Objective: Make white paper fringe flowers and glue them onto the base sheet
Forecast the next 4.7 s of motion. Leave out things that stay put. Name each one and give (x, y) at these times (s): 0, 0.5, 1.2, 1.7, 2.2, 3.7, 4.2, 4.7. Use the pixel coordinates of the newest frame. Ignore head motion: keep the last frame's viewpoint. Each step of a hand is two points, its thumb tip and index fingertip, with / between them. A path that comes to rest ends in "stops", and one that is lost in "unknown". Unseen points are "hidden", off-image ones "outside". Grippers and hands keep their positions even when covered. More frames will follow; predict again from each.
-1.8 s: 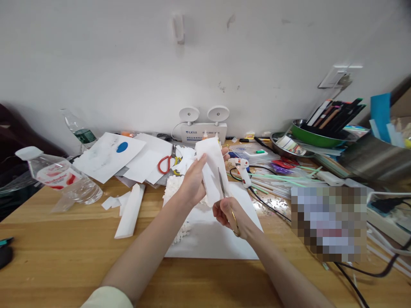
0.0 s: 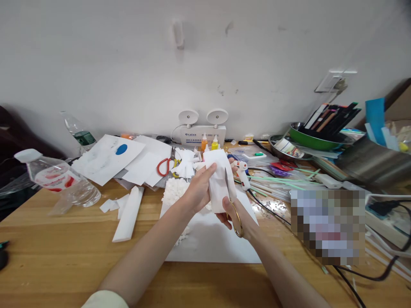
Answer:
left hand: (218, 163)/(230, 158) (218, 163)/(232, 157) (217, 162)/(233, 158) (215, 161)/(231, 157) (220, 163)/(235, 162) (226, 167)/(232, 168) (219, 162)/(226, 163) (219, 163)/(227, 164)
right hand: (222, 197)/(221, 217) (223, 194)/(221, 210) (221, 195)/(218, 205) (222, 195)/(220, 215) (228, 196)/(223, 215) (222, 193)/(225, 209) (220, 194)/(221, 207) (223, 193)/(221, 210)

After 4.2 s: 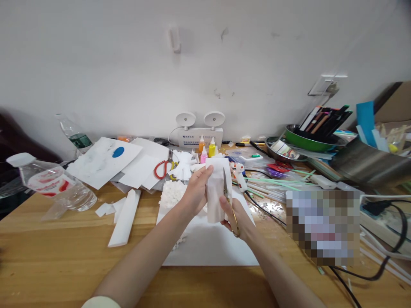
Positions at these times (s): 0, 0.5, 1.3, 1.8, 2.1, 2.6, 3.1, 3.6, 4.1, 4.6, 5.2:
folded white paper strip: (217, 188) (217, 189) (219, 191) (222, 193) (221, 194) (220, 196) (220, 196) (219, 197) (220, 197) (216, 197) (185, 176)
left hand: (216, 165)/(223, 166) (216, 166)/(223, 166) (219, 169)/(224, 172) (225, 172)/(231, 173) (224, 171)/(230, 173) (223, 171)/(230, 169) (222, 170)/(229, 168) (223, 172)/(231, 171) (224, 172)/(230, 173) (216, 169)/(220, 171) (178, 149)/(186, 143)
right hand: (217, 197)/(218, 210) (219, 196)/(218, 213) (224, 197)/(225, 217) unknown

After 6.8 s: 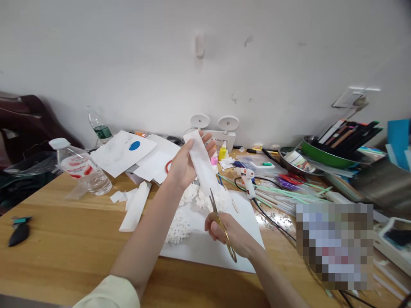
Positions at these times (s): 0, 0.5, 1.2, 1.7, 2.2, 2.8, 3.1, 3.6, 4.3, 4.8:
gold-handled scissors: (220, 224) (222, 220) (223, 219) (223, 218) (222, 217) (222, 216) (221, 215) (220, 214) (225, 216) (228, 216)
folded white paper strip: (205, 169) (207, 170) (209, 172) (208, 172) (207, 171) (207, 172) (206, 171) (206, 170) (213, 174) (217, 176)
left hand: (194, 140)/(202, 132) (200, 143)/(209, 137) (202, 145)/(211, 138) (200, 144)/(209, 137) (200, 144)/(209, 136) (200, 144)/(207, 135) (199, 144)/(206, 135) (200, 144)/(206, 136) (208, 148)/(218, 142) (214, 152)/(226, 146)
right hand: (211, 222)/(208, 234) (214, 217)/(209, 231) (217, 216)/(210, 232) (221, 216)/(212, 235) (219, 215)/(214, 236) (215, 214)/(214, 236) (213, 215)/(214, 237) (212, 213)/(214, 237) (223, 212)/(214, 234) (224, 211)/(214, 232)

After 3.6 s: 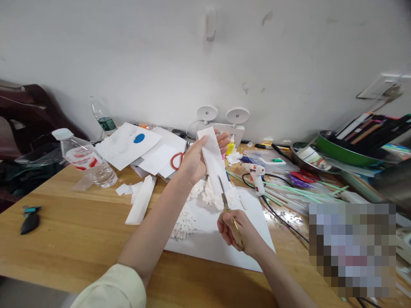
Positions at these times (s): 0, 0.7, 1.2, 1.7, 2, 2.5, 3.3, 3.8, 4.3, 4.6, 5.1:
gold-handled scissors: (229, 211) (235, 214) (238, 214) (238, 213) (237, 211) (236, 211) (240, 211) (243, 212) stops
folded white paper strip: (215, 165) (223, 169) (228, 172) (230, 172) (229, 172) (228, 172) (233, 175) (239, 179) stops
left hand: (210, 136)/(216, 127) (218, 141)/(229, 134) (225, 145)/(238, 139) (226, 146)/(240, 140) (226, 145)/(237, 138) (225, 144)/(238, 139) (232, 149)/(245, 145) (241, 155)/(255, 153) (244, 158)/(258, 155) stops
right hand: (221, 210)/(222, 234) (234, 211)/(222, 231) (235, 210)/(222, 229) (235, 207)/(223, 229) (232, 206)/(223, 229) (228, 205)/(224, 228) (235, 205)/(223, 224) (224, 208)/(227, 223) (226, 206)/(227, 220) (226, 203)/(228, 218) (225, 212)/(229, 218)

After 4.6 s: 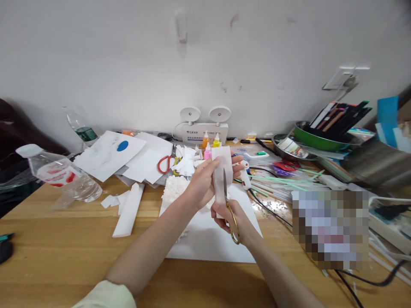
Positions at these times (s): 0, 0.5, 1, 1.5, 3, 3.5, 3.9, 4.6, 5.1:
folded white paper strip: (222, 177) (221, 177) (220, 177) (220, 179) (221, 181) (220, 181) (220, 181) (222, 181) (227, 184)
left hand: (221, 157)/(233, 153) (221, 158)/(234, 151) (221, 157)/(232, 151) (220, 157)/(232, 151) (220, 157)/(233, 152) (220, 157)/(232, 152) (220, 158)/(232, 153) (221, 158)/(235, 155) (229, 163)/(245, 162)
right hand: (211, 203)/(214, 217) (212, 211)/(216, 217) (211, 203)/(214, 218) (217, 200)/(214, 218) (219, 203)/(217, 218) (221, 203)/(220, 222) (218, 201)/(220, 223) (224, 199)/(222, 224) (226, 195)/(223, 219)

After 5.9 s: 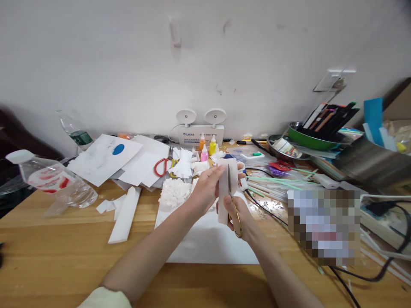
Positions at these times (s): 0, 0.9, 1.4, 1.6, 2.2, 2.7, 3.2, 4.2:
gold-handled scissors: (232, 203) (231, 201) (235, 201) (236, 200) (235, 199) (235, 198) (235, 199) (247, 194)
folded white paper strip: (225, 189) (223, 189) (224, 192) (224, 193) (224, 194) (224, 195) (222, 192) (179, 155)
left hand: (226, 165)/(242, 164) (224, 164)/(238, 160) (230, 167)/(244, 167) (231, 169)/(245, 171) (232, 170)/(246, 171) (231, 170)/(244, 170) (219, 163)/(226, 154) (174, 135)/(182, 133)
right hand: (223, 196)/(225, 215) (222, 197)/(225, 216) (226, 195)/(226, 219) (229, 194)/(225, 219) (230, 194)/(225, 216) (228, 193)/(225, 217) (237, 190)/(224, 219) (257, 184)/(230, 214)

